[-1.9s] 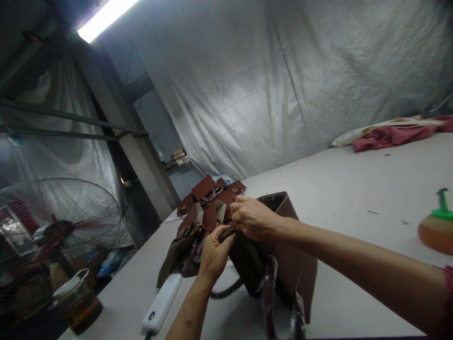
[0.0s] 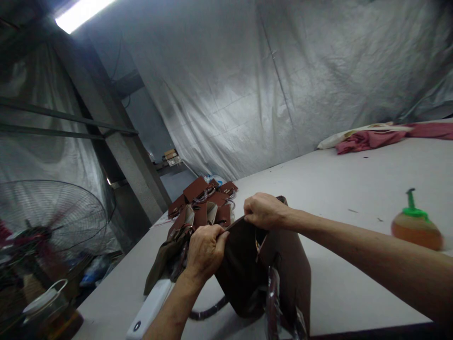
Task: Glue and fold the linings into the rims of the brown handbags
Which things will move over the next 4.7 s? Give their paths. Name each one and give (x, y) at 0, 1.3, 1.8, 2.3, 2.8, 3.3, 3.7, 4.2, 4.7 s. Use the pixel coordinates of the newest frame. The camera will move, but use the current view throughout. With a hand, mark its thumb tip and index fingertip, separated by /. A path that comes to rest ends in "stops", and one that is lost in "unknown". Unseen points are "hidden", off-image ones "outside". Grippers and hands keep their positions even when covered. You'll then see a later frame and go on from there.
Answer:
brown handbag with olive lining: (262, 266) (259, 272) (257, 270) (256, 270) (258, 270) (244, 266) (243, 259) (239, 260) (242, 262)
left hand: (226, 232)/(226, 239) (251, 224)/(253, 218) (253, 217)/(254, 219) (254, 219)/(254, 220) (254, 219)/(255, 223) (244, 213)/(240, 217) (216, 222)/(215, 223) (193, 237)/(195, 234) (216, 227)/(217, 209)
right hand: (250, 217)/(248, 220) (264, 213)/(260, 217) (271, 213)/(265, 216) (272, 208)/(267, 213) (273, 210)/(272, 210) (261, 189)/(261, 196) (249, 237)/(245, 201) (260, 218)/(256, 218) (267, 224)/(263, 225)

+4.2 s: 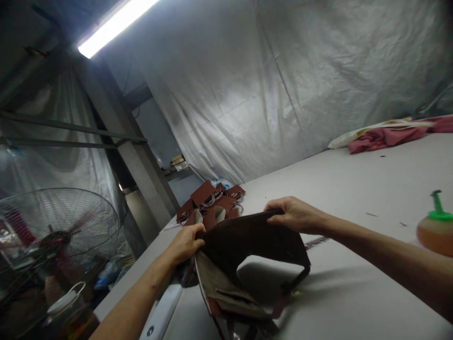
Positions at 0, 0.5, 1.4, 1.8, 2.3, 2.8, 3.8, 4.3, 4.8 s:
brown handbag with olive lining: (249, 266) (253, 268) (250, 265) (251, 264) (251, 263) (252, 265) (256, 265) (257, 266) (260, 268)
left hand: (202, 242)/(204, 239) (225, 232)/(226, 214) (229, 218)/(228, 222) (229, 217)/(226, 222) (230, 217)/(227, 221) (229, 217)/(226, 221) (216, 233)/(217, 224) (223, 227)/(225, 228) (228, 227)/(228, 222)
right hand: (269, 223)/(265, 224) (277, 229)/(273, 231) (275, 219)/(273, 222) (273, 216)/(269, 217) (259, 214)/(261, 216) (243, 217)/(244, 217) (242, 212)/(241, 216) (242, 217)/(232, 216) (234, 218)/(234, 221)

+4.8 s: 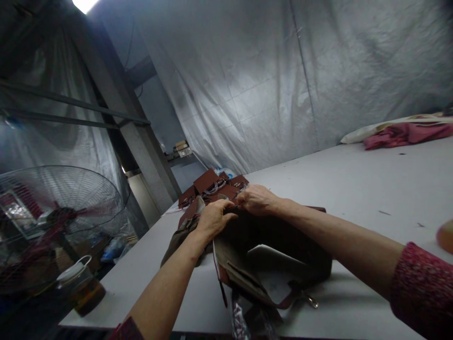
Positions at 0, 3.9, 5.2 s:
brown handbag with olive lining: (268, 257) (189, 181) (210, 181)
brown handbag with olive lining: hidden (221, 230) (232, 216)
left hand: (235, 214)/(236, 209) (240, 267)/(245, 263) (239, 230)/(242, 228)
right hand: (242, 206)/(242, 209) (183, 180)/(188, 180) (265, 258)/(261, 261)

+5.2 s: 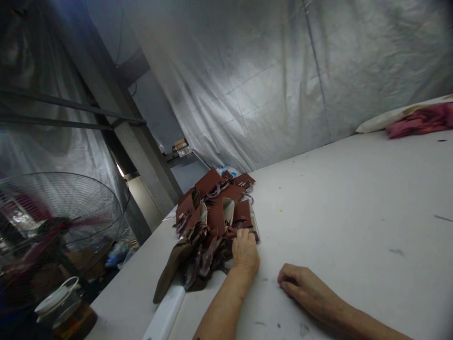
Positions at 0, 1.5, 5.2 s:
brown handbag with olive lining: (241, 227) (251, 229) outside
left hand: (251, 244)/(253, 240) (246, 213)/(236, 206) (360, 327)/(343, 303)
right hand: (288, 285)/(283, 289) (282, 263)/(281, 247) outside

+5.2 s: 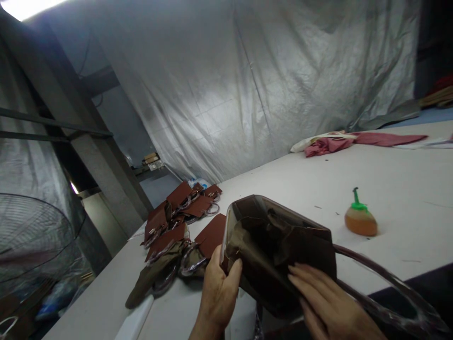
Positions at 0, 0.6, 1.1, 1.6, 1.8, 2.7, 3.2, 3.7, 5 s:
brown handbag with olive lining: (277, 255) (265, 257) (269, 258) (264, 281) (263, 280) (250, 278) (261, 285) (260, 287) (245, 285)
left hand: (240, 256)/(240, 251) (240, 291)/(236, 262) (228, 284)/(229, 255) (216, 274)/(220, 260) (213, 272)/(218, 263) (208, 266)/(215, 264) (206, 263)/(206, 273) (207, 264)/(206, 274) (222, 250)/(221, 260)
right hand: (302, 295)/(281, 273) (254, 235)/(245, 218) (268, 232)/(265, 231) (237, 247)/(233, 251) (224, 244)/(221, 251) (216, 254)/(217, 260) (236, 234)/(240, 238) (241, 229)/(242, 235) (245, 222)/(245, 229)

